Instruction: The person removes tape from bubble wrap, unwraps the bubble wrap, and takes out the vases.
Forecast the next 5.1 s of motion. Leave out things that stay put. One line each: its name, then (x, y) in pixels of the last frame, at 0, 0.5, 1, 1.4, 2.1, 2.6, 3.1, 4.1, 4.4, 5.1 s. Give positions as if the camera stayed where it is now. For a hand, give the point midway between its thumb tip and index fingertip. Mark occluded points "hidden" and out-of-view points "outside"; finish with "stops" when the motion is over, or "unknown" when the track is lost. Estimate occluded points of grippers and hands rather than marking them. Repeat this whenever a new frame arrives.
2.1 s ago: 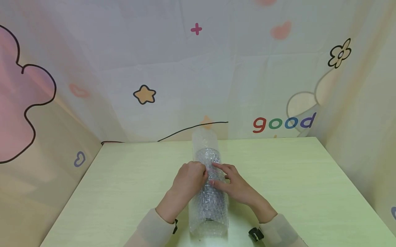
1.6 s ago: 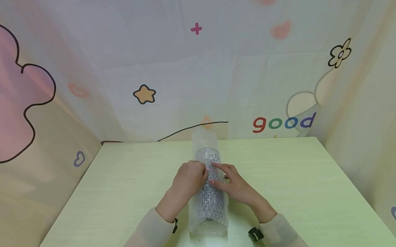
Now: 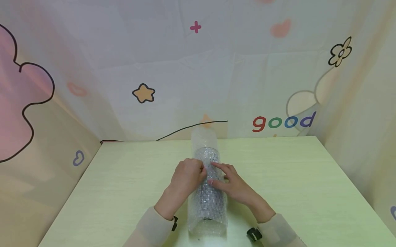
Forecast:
left hand: (204, 170) (204, 170) (205, 169) (205, 168) (205, 167) (203, 169) (202, 169) (199, 167) (196, 166) (193, 166)

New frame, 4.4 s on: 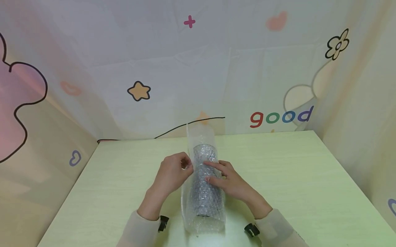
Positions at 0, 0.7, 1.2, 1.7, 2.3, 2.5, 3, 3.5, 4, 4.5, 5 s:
clear bubble wrap sheet: (203, 179) (201, 179) (201, 179) (200, 179) (199, 179) (199, 179) (198, 179) stops
left hand: (194, 164) (190, 164) (188, 164) (186, 164) (184, 165) (184, 164) (182, 165) (180, 166) (179, 167) stops

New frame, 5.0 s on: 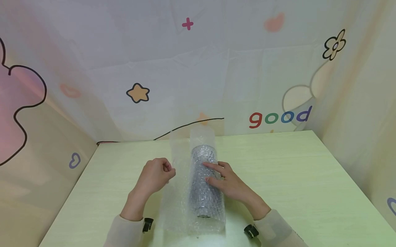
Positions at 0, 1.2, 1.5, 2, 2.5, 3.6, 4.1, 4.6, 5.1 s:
left hand: (177, 169) (171, 173) (170, 174) (169, 176) (168, 177) (168, 180) (168, 181) (166, 180) (168, 169)

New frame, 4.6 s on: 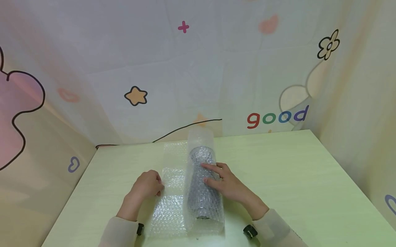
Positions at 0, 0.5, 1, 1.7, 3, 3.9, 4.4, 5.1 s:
left hand: (165, 182) (167, 171) (173, 175) (175, 177) (178, 180) stops

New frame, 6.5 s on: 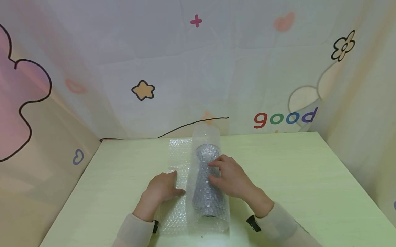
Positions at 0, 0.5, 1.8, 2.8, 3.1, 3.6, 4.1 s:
right hand: (210, 168) (204, 169) (202, 176) (203, 175) (204, 175) (204, 175) (206, 172)

